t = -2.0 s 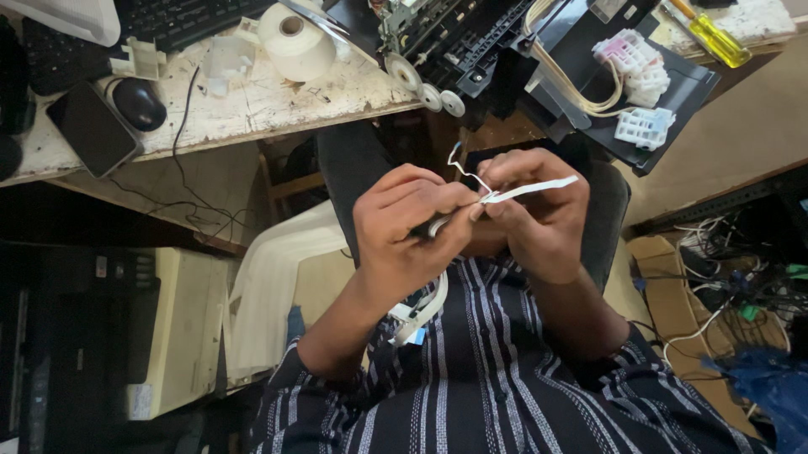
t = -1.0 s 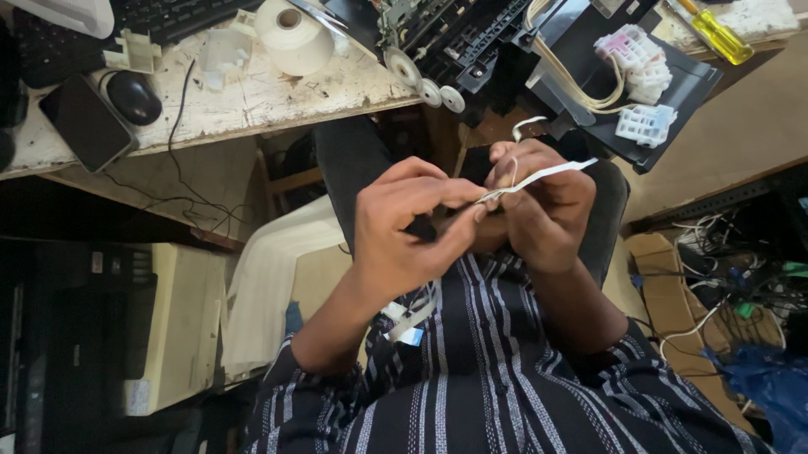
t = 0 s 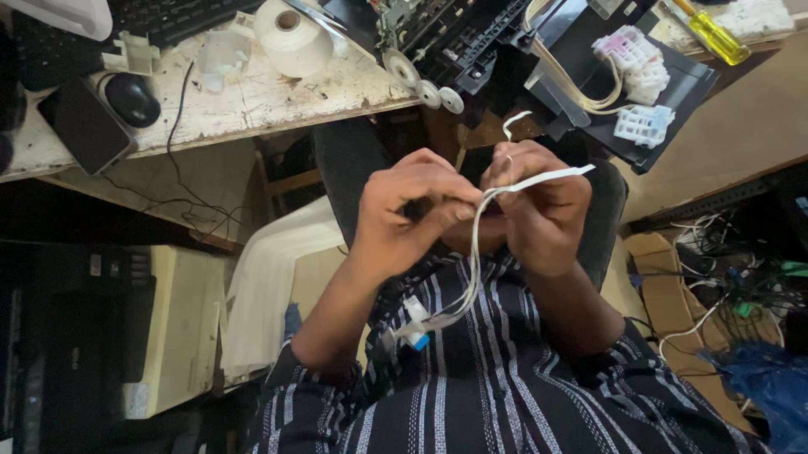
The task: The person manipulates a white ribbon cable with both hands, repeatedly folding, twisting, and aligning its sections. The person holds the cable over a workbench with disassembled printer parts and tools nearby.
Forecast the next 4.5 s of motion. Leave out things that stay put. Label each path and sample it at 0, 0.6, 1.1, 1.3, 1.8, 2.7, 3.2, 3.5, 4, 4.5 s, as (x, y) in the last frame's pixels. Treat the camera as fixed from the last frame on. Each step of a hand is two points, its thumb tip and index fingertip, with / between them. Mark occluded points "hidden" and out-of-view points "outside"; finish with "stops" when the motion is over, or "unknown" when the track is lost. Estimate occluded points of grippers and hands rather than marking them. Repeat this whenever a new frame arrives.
white ribbon cable bundle: (476, 227) (470, 219) (486, 226) (487, 229) (483, 234) (480, 250) (484, 249) stops
left hand: (471, 210)/(474, 193) (470, 202)/(471, 178) (479, 212)/(477, 183) (481, 217)/(478, 185) (481, 221)/(488, 207) (469, 234)/(478, 228) (469, 236)/(466, 224) (470, 236)/(471, 231) (462, 229)/(478, 233) (465, 235)/(480, 229)
right hand: (498, 187)/(500, 185) (483, 182)/(490, 176) (479, 191)/(496, 181) (479, 193)/(500, 187) (492, 196)/(502, 193) (484, 215)/(495, 206) (473, 217)/(489, 209) (471, 217)/(492, 211) (476, 215)/(489, 210) (481, 216)/(491, 209)

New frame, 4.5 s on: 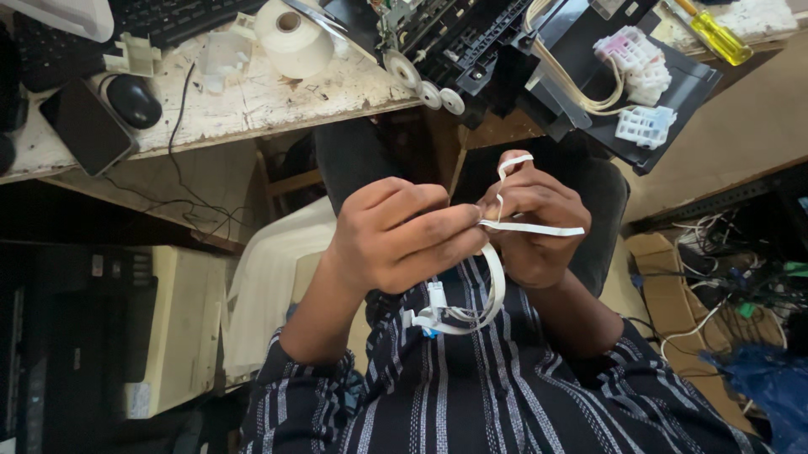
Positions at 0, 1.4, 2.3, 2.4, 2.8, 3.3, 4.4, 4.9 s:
white ribbon cable bundle: (490, 253) (494, 252) (493, 249) (493, 249) (493, 248) (495, 226) (492, 238) (493, 240)
left hand: (466, 236)/(480, 230) (474, 241)/(468, 229) (466, 234)/(465, 225) (465, 235)/(465, 225) (468, 228)/(462, 219) (472, 196)/(468, 180) (462, 217)/(469, 210) (469, 218)/(466, 208)
right hand: (482, 217)/(492, 209) (467, 234)/(485, 218) (475, 231)/(486, 214) (479, 232)/(485, 214) (477, 232)/(484, 212) (476, 200)/(486, 185) (472, 213)/(484, 203) (471, 215)/(484, 198)

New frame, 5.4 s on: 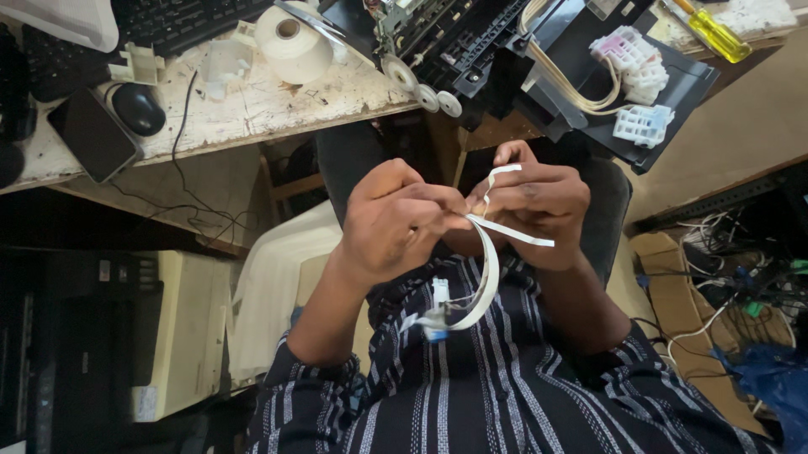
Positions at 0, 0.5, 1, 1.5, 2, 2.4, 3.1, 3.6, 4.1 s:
white ribbon cable bundle: (487, 246) (485, 227) (496, 177) (479, 178) (448, 189) (428, 194) (534, 173) (612, 157) (652, 148)
left hand: (469, 216)/(437, 210) (482, 213)/(458, 184) (459, 211)/(493, 225) (455, 213)/(471, 217) (428, 222)/(434, 233) (401, 227)/(403, 240) (474, 210)/(482, 217) (548, 178)/(542, 185) (585, 196)/(562, 195)
right hand: (476, 221)/(482, 208) (486, 192)/(495, 186) (527, 139)/(535, 135) (520, 134)/(527, 132) (485, 158)/(486, 154) (468, 166)/(469, 161) (605, 138)/(617, 133) (690, 138)/(702, 138) (723, 106)/(742, 99)

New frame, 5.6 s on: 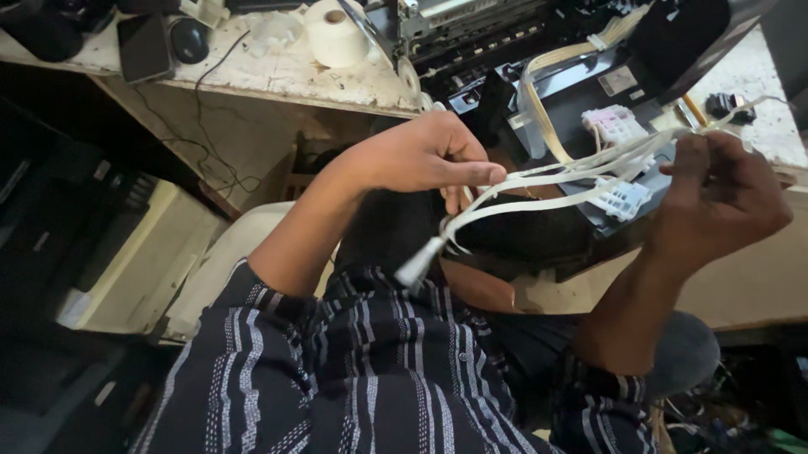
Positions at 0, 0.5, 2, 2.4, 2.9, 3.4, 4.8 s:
white ribbon cable bundle: (568, 174) (572, 171) (597, 181) (603, 168) (557, 176) (552, 175) (636, 204)
left hand: (500, 177)/(482, 197) (490, 151)/(483, 178) (517, 170)/(529, 170) (503, 174)/(524, 155) (493, 181)/(479, 133) (463, 160)/(448, 126) (537, 177)/(575, 147)
right hand: (692, 140)/(701, 141) (693, 158)/(704, 158) (724, 171)/(734, 166) (724, 174)/(734, 179) (695, 187)/(706, 196) (675, 178)/(676, 196) (686, 183)/(714, 198)

